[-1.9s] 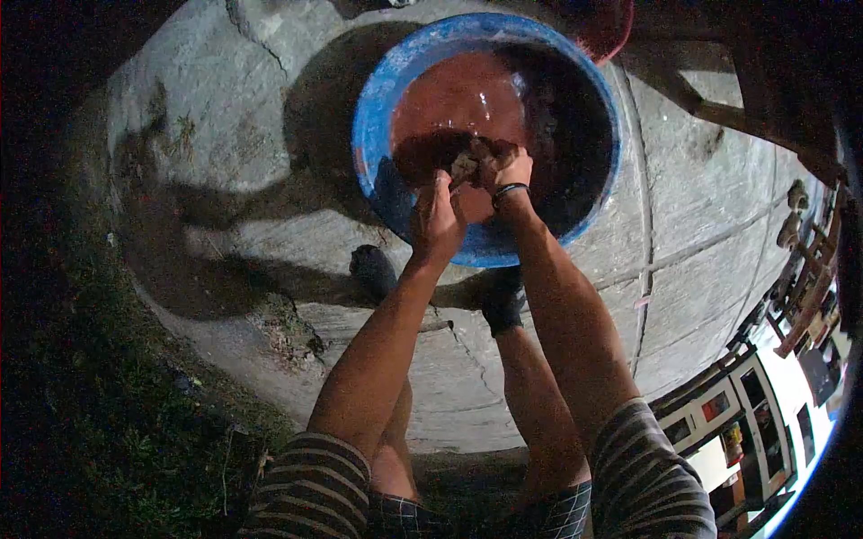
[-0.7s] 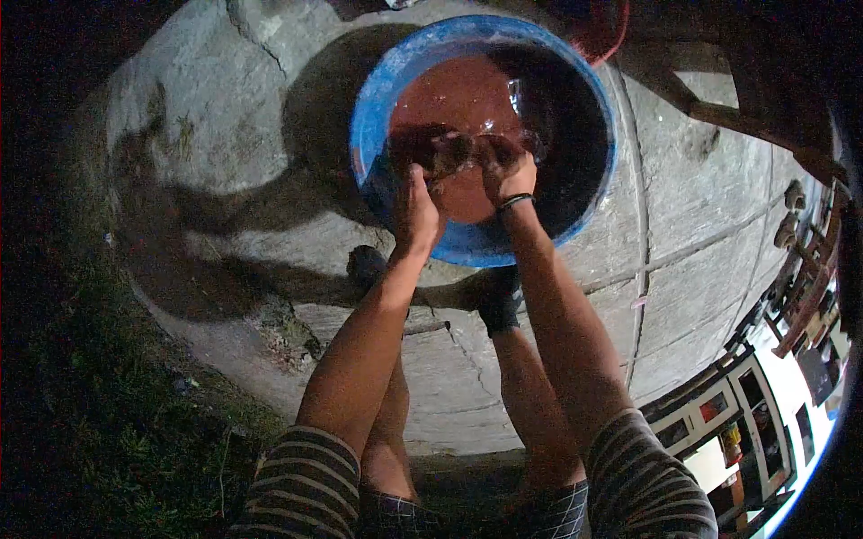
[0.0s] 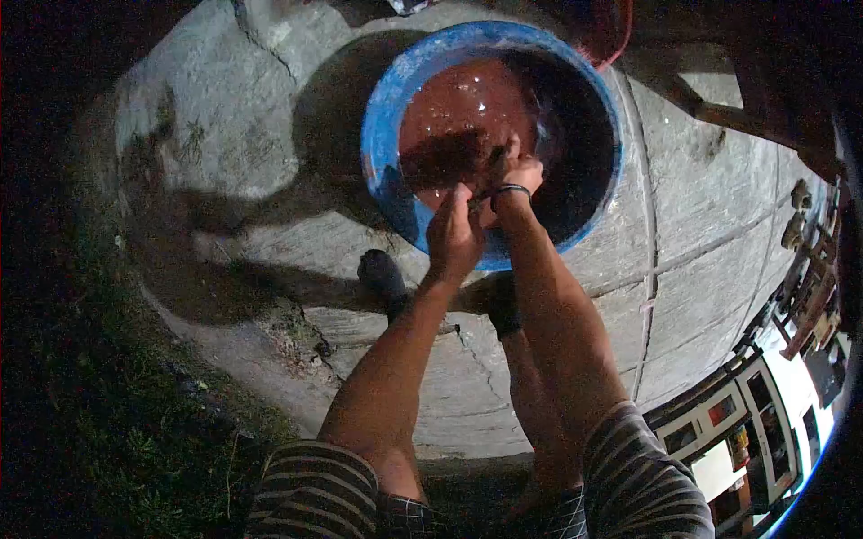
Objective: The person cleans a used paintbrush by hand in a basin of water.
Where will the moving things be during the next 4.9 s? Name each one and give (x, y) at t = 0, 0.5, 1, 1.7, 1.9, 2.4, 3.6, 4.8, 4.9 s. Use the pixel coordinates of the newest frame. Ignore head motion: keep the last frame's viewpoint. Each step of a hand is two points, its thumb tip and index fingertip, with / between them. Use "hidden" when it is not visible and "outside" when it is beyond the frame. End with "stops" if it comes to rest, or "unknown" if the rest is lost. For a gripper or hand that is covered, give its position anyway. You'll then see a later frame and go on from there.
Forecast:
small used paintbrush: (483, 193) (454, 169) (450, 166) (477, 178) (469, 174) (452, 173) (459, 163) (476, 189) (480, 189)
left hand: (479, 202)/(463, 188) (448, 192)/(437, 183) (443, 191)/(436, 183) (474, 200)/(465, 183) (469, 201)/(460, 185) (451, 197)/(437, 179) (456, 183)/(443, 172) (472, 198)/(475, 195) (474, 201)/(479, 204)
right hand: (503, 137)/(509, 160) (529, 142)/(531, 153) (537, 144)/(543, 150) (498, 149)/(506, 160) (517, 138)/(520, 171) (502, 151)/(496, 149) (507, 169)/(504, 168) (486, 158)/(499, 159) (486, 161)/(504, 162)

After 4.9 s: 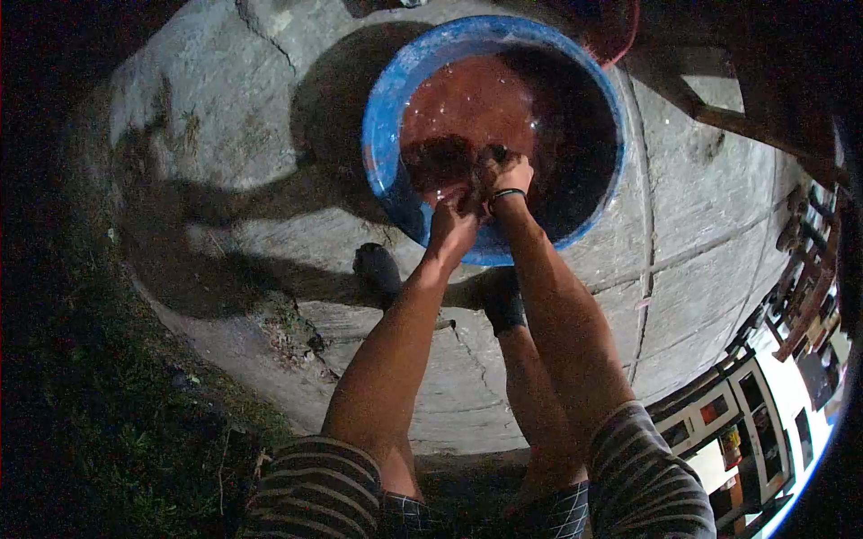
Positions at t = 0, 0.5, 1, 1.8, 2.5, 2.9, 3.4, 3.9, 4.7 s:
small used paintbrush: (481, 183) (470, 182) (454, 181) (487, 194) (463, 180) (472, 185) (473, 193) (459, 183) (484, 198)
left hand: (476, 195)/(481, 198) (464, 201)/(459, 194) (454, 193)/(448, 192) (472, 204)/(469, 204) (456, 202)/(449, 189) (470, 202)/(459, 193) (470, 212)/(459, 202) (455, 203)/(437, 191) (480, 214)/(476, 202)
right hand: (488, 156)/(506, 157) (540, 135)/(545, 170) (488, 161)/(489, 157) (522, 157)/(527, 173) (476, 164)/(479, 159) (485, 161)/(494, 161) (531, 151)/(540, 167) (497, 159)/(507, 145) (505, 141)/(510, 165)

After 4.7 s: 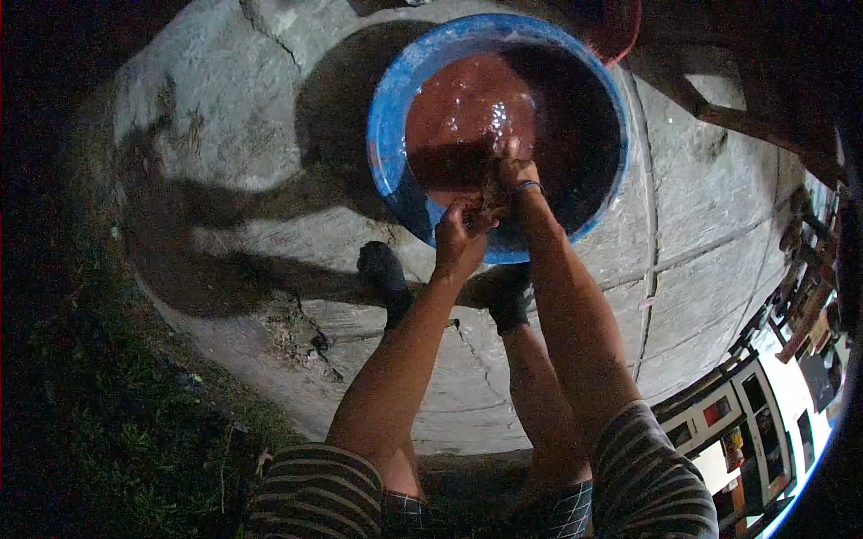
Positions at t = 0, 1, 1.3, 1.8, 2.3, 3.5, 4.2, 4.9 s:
small used paintbrush: (488, 195) (477, 186) (483, 194) (458, 176) (470, 176) (487, 194) (459, 184) (459, 182)
left hand: (484, 212)/(480, 199) (471, 203)/(466, 192) (481, 213)/(471, 196) (451, 198)/(442, 189) (466, 201)/(452, 188) (484, 208)/(479, 200) (455, 202)/(444, 192) (454, 198)/(441, 182)
right hand: (510, 139)/(514, 163) (485, 157)/(494, 156) (492, 152)/(503, 171) (554, 141)/(556, 161) (474, 174)/(474, 162) (491, 164)/(506, 168) (547, 150)/(550, 168) (518, 156)/(519, 158)

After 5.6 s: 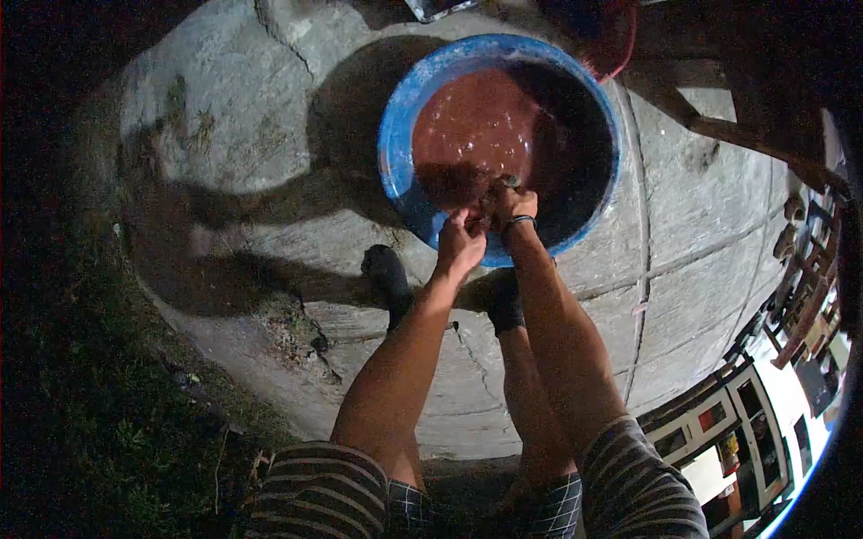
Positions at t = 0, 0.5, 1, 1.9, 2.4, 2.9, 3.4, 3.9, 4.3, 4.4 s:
small used paintbrush: (488, 206) (479, 220) (487, 230) (493, 198) (492, 221) (488, 228) (488, 238) (475, 253) (488, 271) (493, 268)
left hand: (481, 220)/(475, 214) (469, 241)/(466, 239) (474, 247)/(468, 234) (475, 217)/(469, 202) (470, 247)/(479, 231) (472, 254)/(483, 239) (478, 267)/(485, 246) (479, 284)/(468, 258) (459, 291)/(449, 271) (458, 288)/(450, 268)
right hand: (500, 181)/(503, 182) (490, 182)/(498, 214) (499, 206)/(505, 170) (557, 157)/(519, 182) (509, 185)/(494, 209) (512, 189)/(503, 212) (514, 202)/(513, 221) (509, 219)/(512, 233) (532, 242)/(520, 260) (539, 248)/(522, 266)

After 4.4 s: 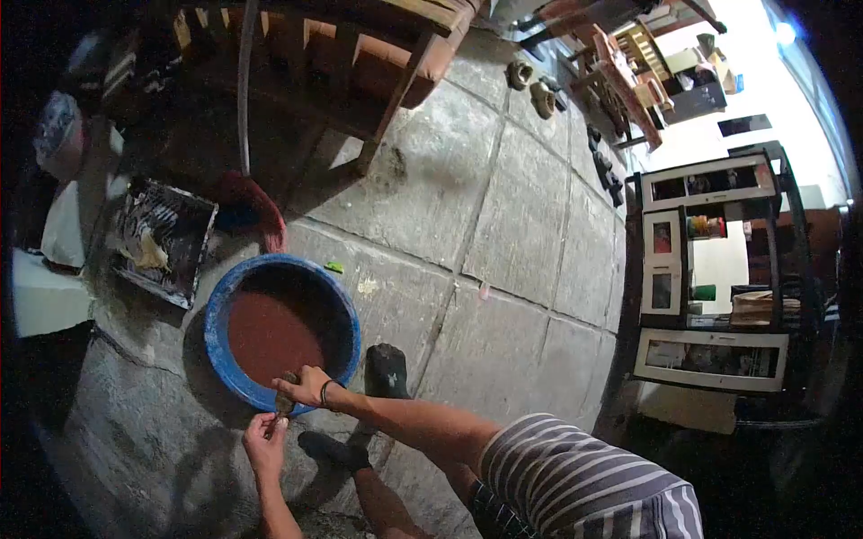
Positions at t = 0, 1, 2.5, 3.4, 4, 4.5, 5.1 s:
small used paintbrush: (283, 404) (285, 392) (281, 359) (283, 359) (266, 366) (285, 376) (300, 376)
left hand: (281, 424)/(274, 419) (279, 402)/(271, 394) (279, 366)/(275, 367) (286, 377)/(290, 376) (271, 383)/(280, 385) (291, 389)/(295, 390) (302, 382)/(306, 381)
right hand: (275, 383)/(300, 389) (298, 391)/(300, 386) (314, 347)/(313, 336) (283, 359)/(294, 364) (279, 366)/(275, 372) (273, 353)/(273, 362) (284, 344)/(286, 346)

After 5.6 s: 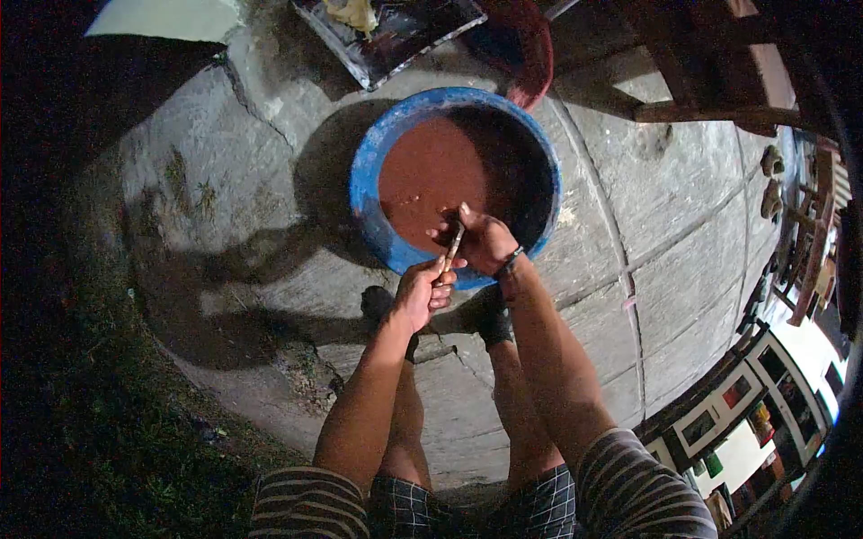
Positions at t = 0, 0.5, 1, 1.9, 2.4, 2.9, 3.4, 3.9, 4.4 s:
small used paintbrush: (453, 247) (448, 243) (446, 255) (438, 268) (442, 270) (455, 266) (461, 267) (411, 262) outside
left hand: (443, 260)/(457, 265) (440, 257)/(438, 264) (442, 264)/(434, 278) (430, 271)/(424, 281) (429, 273)/(422, 289) (447, 269)/(438, 288) (450, 271)/(440, 290) (394, 286)/(390, 292) outside
right hand: (467, 207)/(450, 218) (461, 197)/(456, 215) (444, 236)/(448, 210) (449, 236)/(451, 233) (457, 248)/(450, 227) (466, 244)/(450, 238) (486, 220)/(460, 229) (493, 227)/(499, 192) (650, 515)/(685, 490)

